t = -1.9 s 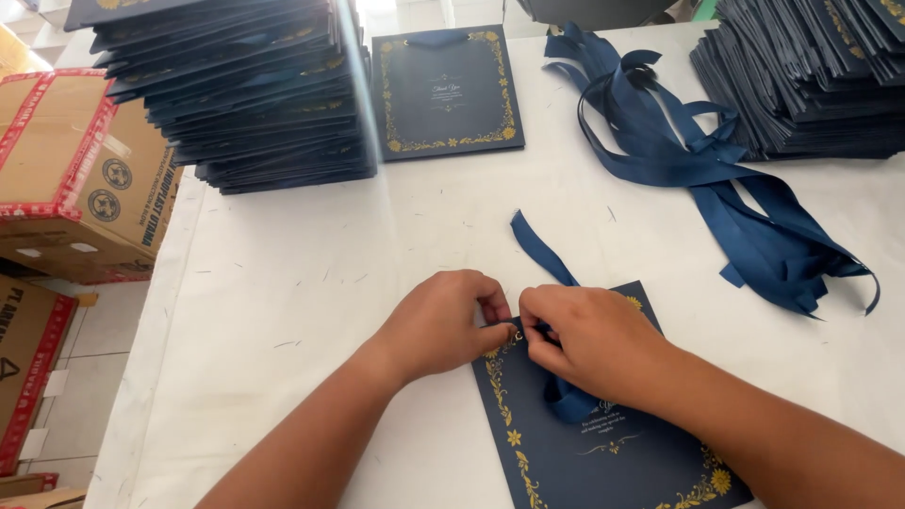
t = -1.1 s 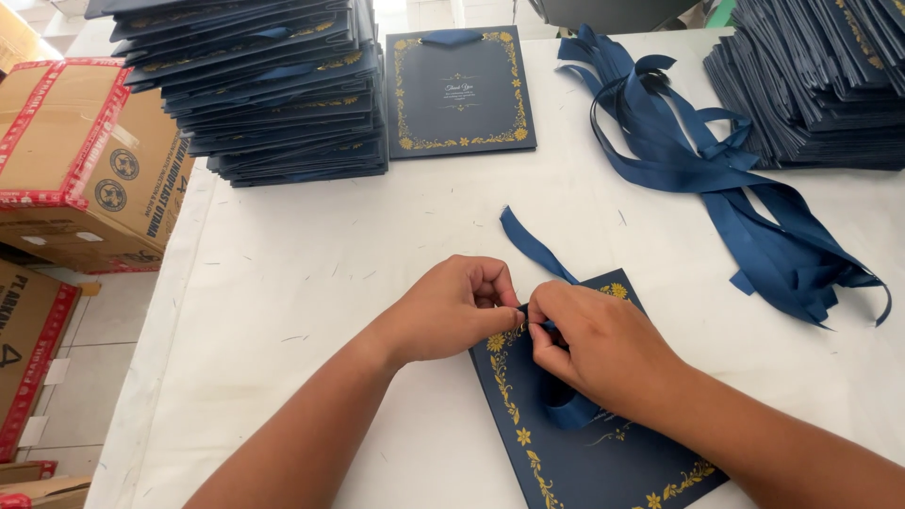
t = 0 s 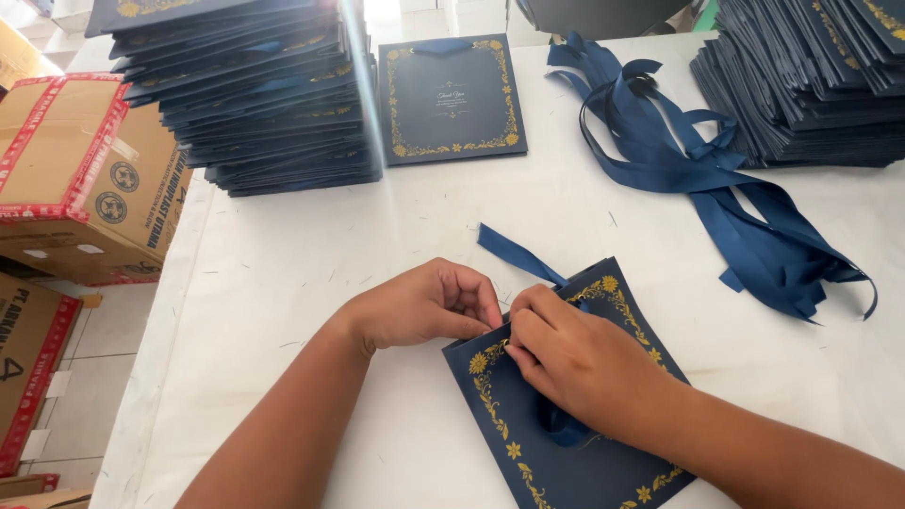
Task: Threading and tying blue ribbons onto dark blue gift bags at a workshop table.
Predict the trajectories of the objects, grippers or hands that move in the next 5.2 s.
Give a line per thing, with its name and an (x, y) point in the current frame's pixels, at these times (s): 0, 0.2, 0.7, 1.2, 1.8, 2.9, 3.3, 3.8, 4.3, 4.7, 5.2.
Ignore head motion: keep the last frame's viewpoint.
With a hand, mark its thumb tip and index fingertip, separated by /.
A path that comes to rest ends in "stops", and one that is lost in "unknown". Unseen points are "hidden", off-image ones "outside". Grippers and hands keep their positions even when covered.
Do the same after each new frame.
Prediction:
dark blue gift bag with gold border: (573, 396) (573, 396) (580, 403) (592, 414) (552, 426) (539, 421) (527, 398) (509, 378) (528, 440) stops
blue satin ribbon: (561, 421) (559, 418) (523, 361) (546, 369) (518, 339) (509, 327) (487, 307) (454, 300) (496, 264) stops
left hand: (490, 330)/(498, 332) (495, 328)/(504, 327) (452, 256)/(460, 252) (483, 287)/(437, 313) (463, 273)/(449, 276) (471, 256)/(444, 262) (420, 200)/(420, 183) (425, 189)/(439, 184) (473, 226)/(476, 223) (476, 217)/(482, 220) (495, 230)/(490, 226)
right hand: (514, 344)/(521, 338) (514, 342)/(521, 337) (499, 383)/(505, 322) (541, 263)/(557, 263) (543, 253)/(548, 261) (529, 247)/(546, 245) (503, 233)/(503, 216) (482, 215)/(478, 227) (516, 254)/(506, 249) (501, 241)/(497, 247) (494, 239)/(500, 228)

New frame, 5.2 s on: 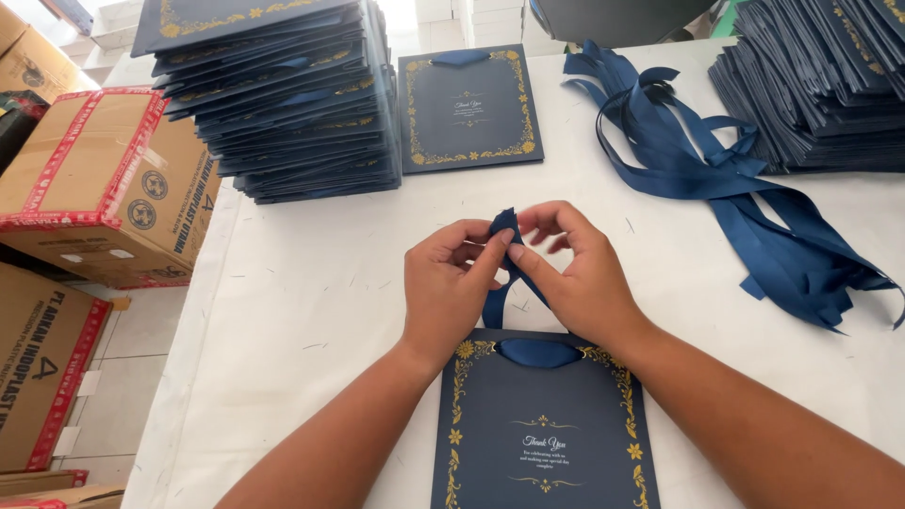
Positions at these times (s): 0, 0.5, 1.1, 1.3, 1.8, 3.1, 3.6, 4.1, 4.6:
dark blue gift bag with gold border: (543, 445) (543, 443) (544, 444) (543, 444) (544, 443) (533, 361) (539, 362) (543, 363) (502, 355)
blue satin ribbon: (515, 269) (523, 267) (528, 267) (531, 265) (520, 283) (497, 259) (508, 259) (508, 259) (491, 257)
left hand: (512, 237)/(507, 233) (501, 230)/(494, 229) (502, 235)/(502, 232) (489, 229)/(503, 224) (513, 247)/(512, 234) (475, 218)/(480, 220) (491, 232)/(484, 202) (490, 237)/(481, 204) (484, 271)/(471, 171)
right hand: (510, 245)/(516, 235) (507, 248)/(508, 253) (519, 238)/(510, 246) (522, 235)/(513, 245) (514, 248)/(510, 258) (504, 244)/(494, 225) (512, 252)/(502, 225) (515, 248)/(515, 251) (507, 263)/(509, 266)

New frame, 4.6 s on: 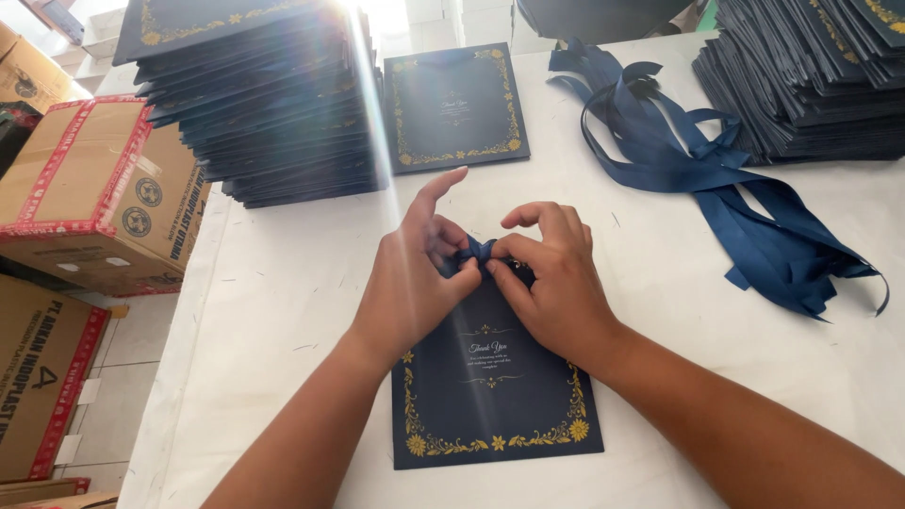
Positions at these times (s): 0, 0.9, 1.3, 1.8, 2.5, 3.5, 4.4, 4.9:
dark blue gift bag with gold border: (491, 353) (496, 355) (499, 355) (513, 367) (514, 374) (511, 380) (522, 385) (520, 389)
blue satin ribbon: (477, 256) (482, 258) (493, 257) (509, 255) (506, 265) stops
left hand: (470, 270)/(454, 171) (477, 249)/(440, 146) (485, 246)/(445, 158) (499, 248)/(477, 186) (500, 243)/(497, 237) (495, 236)/(492, 242) (497, 236)/(499, 228) (498, 238)/(499, 234)
right hand: (494, 262)/(496, 265) (502, 257)/(486, 260) (502, 243)/(507, 249) (520, 228)/(516, 223) (514, 240)/(511, 235) (509, 246)/(494, 255) (515, 241)/(498, 246) (501, 255)/(495, 252)

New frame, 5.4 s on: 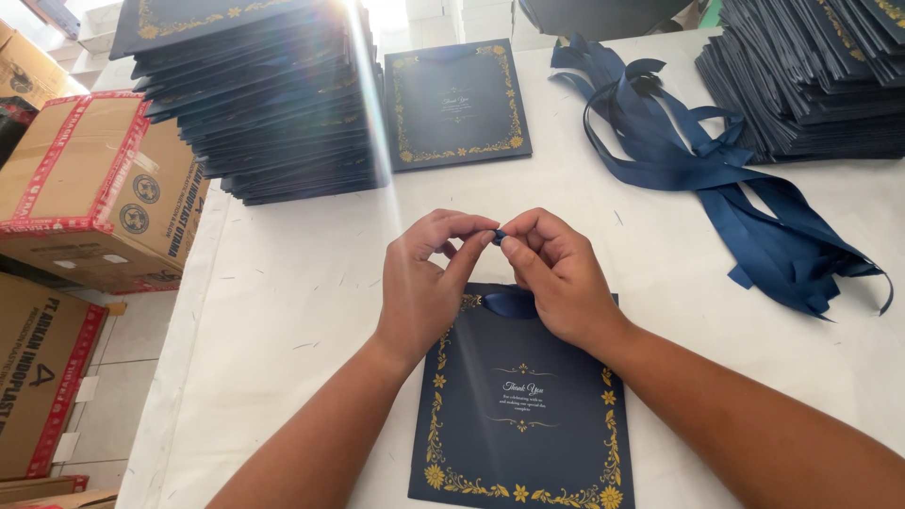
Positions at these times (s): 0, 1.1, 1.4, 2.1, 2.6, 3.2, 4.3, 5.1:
dark blue gift bag with gold border: (523, 393) (514, 386) (512, 386) (511, 386) (512, 384) (510, 386) outside outside
blue satin ribbon: (505, 269) (503, 276) (502, 276) (505, 274) (509, 274) (506, 283) outside outside
left hand: (493, 233)/(497, 227) (502, 257)/(510, 254) (499, 256)/(508, 253) (513, 259)/(517, 258) (508, 256)/(515, 258) (519, 267)/(521, 253) outside outside
right hand: (509, 238)/(496, 240) (503, 255)/(514, 254) (504, 254)/(519, 256) (508, 241)/(516, 225) (507, 249)/(507, 234) (522, 256)/(524, 251) outside outside

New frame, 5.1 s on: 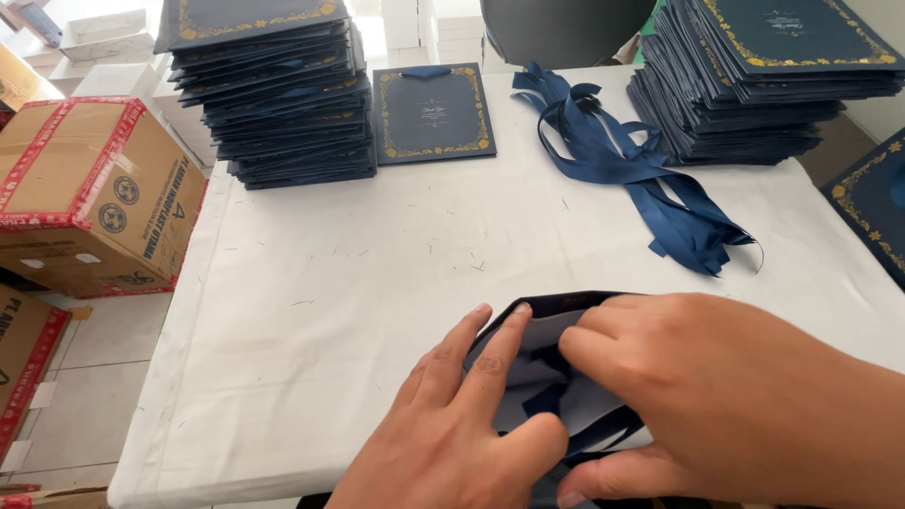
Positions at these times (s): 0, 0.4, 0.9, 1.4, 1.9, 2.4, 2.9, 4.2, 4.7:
dark blue gift bag with gold border: (566, 382) (548, 332) (516, 259) (495, 304) (502, 292) stops
blue satin ribbon: (554, 389) (562, 353) hidden hidden hidden hidden hidden hidden hidden
blue satin ribbon: hidden hidden hidden hidden (628, 159) (519, 214) (560, 198) (589, 226) (588, 226)
left hand: (539, 454)/(522, 445) (469, 378)/(500, 367) (398, 201)/(424, 208) (470, 234)/(487, 207) (518, 313)/(535, 262) (496, 239)/(481, 219) (490, 238)/(473, 248) (471, 199)/(476, 190) (476, 203)/(475, 196)
right hand: (564, 504)/(612, 402) (649, 449)/(626, 296) (605, 350)/(570, 301) (576, 164)/(586, 163) (600, 154)/(599, 148) (511, 227)/(517, 220) (488, 232)/(461, 197) (490, 199)/(490, 209) (488, 202)/(488, 213)

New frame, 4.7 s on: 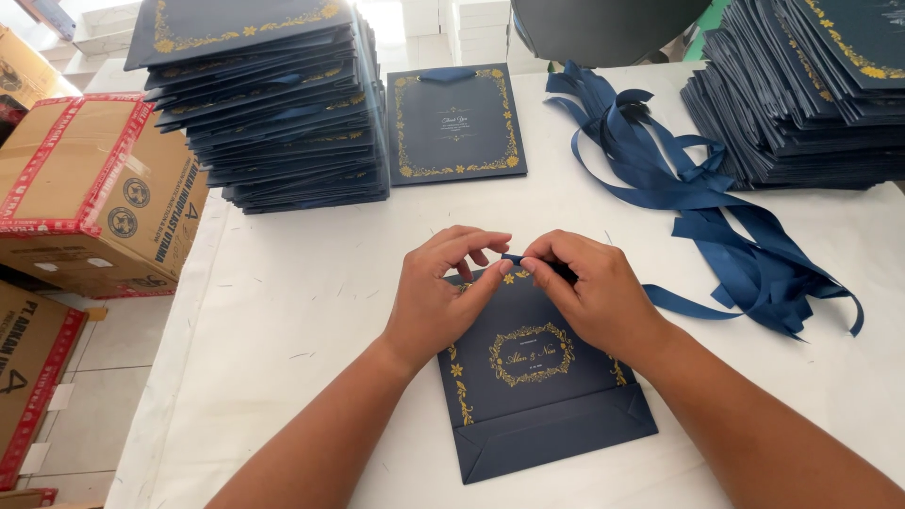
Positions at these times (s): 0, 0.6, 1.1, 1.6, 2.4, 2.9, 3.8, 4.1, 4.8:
dark blue gift bag with gold border: (540, 368) (540, 368) (540, 368) (540, 368) (540, 368) (540, 368) (540, 368) (538, 378) (532, 402)
blue satin ribbon: (651, 294) (655, 296) (648, 292) (644, 287) (640, 280) (643, 282) (641, 274) (648, 273) (638, 277)
left hand: (510, 261)/(509, 250) (514, 267)/(512, 257) (512, 268)/(517, 261) (512, 281)/(515, 272) (511, 268)/(512, 270) (510, 264)/(514, 275) (513, 265)/(516, 269) (504, 299)/(497, 268) (490, 334)/(485, 320)
right hand: (524, 256)/(523, 267) (526, 261)/(525, 269) (526, 263)/(523, 269) (526, 261)/(516, 274) (524, 267)/(521, 273) (525, 266)/(519, 268) (529, 264)/(526, 264) (536, 251)/(539, 258) (527, 298)/(538, 305)

